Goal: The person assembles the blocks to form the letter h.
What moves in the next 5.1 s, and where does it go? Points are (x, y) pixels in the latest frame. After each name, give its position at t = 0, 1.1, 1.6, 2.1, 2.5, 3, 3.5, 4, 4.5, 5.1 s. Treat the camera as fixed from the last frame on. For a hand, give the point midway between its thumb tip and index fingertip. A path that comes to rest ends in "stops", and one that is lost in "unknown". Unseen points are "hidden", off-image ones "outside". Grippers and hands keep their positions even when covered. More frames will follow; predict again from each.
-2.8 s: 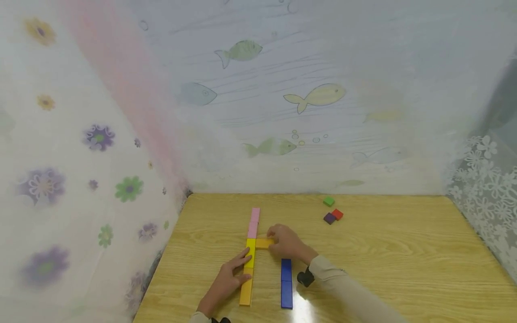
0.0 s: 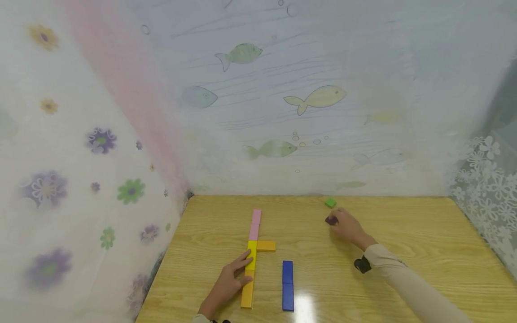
purple square block: (331, 220) (331, 221) (324, 224) (313, 228) (305, 234) (296, 238) (289, 241) (284, 243) (280, 246) (280, 246)
right hand: (328, 223) (328, 222) (322, 225) (311, 231) (304, 237) (295, 241) (287, 245) (282, 246) (278, 248) (278, 248)

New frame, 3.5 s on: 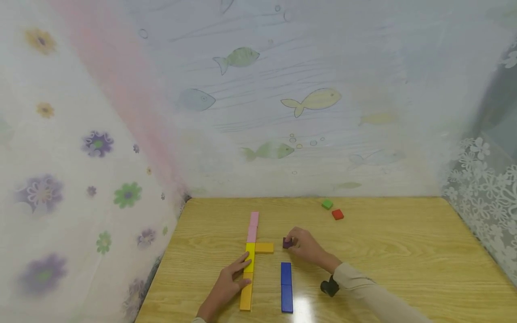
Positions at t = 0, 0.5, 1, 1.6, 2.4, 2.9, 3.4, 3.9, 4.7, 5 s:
purple square block: (288, 242) (282, 244) (278, 247) stops
right hand: (285, 246) (280, 247) (276, 250) (276, 249) (293, 239) (306, 229) (318, 219) (329, 212) (335, 216) (331, 218)

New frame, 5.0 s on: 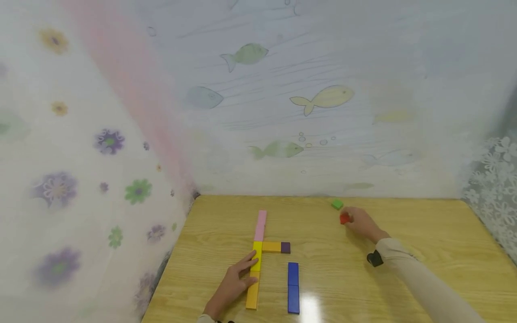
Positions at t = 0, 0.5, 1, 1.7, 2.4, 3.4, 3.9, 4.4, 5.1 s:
red square block: (344, 218) (342, 221) (338, 220) (327, 225) (320, 229) (309, 238) (302, 242) (298, 245) (296, 247)
right hand: (341, 219) (337, 221) (334, 221) (323, 226) (315, 231) (305, 239) (298, 243) (294, 246) (291, 250)

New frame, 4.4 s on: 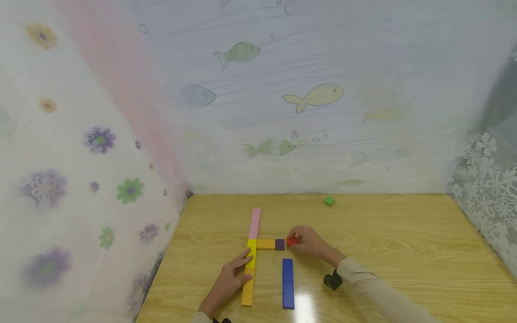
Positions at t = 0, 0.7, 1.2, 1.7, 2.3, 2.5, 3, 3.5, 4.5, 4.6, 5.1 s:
right hand: (287, 243) (285, 246) (286, 247) (289, 242) (301, 232) (306, 228) (313, 216) (319, 207) (324, 200) stops

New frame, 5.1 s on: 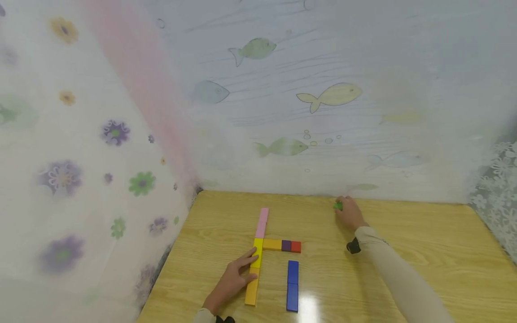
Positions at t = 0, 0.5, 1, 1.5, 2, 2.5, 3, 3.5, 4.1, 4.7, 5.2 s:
green square block: (339, 206) (338, 208) (336, 208) (332, 212) (328, 217) (321, 223) (314, 230) (308, 235) (302, 241) (298, 249) (297, 254)
right hand: (333, 206) (333, 206) (331, 208) (327, 212) (323, 217) (316, 222) (308, 230) (303, 236) (297, 242) (293, 250) (291, 255)

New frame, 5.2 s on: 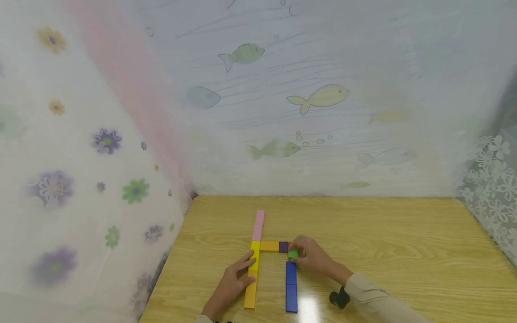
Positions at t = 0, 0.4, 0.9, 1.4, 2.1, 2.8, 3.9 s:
right hand: (288, 256) (287, 257) (286, 259) (286, 261) (286, 282) (289, 280) (289, 267)

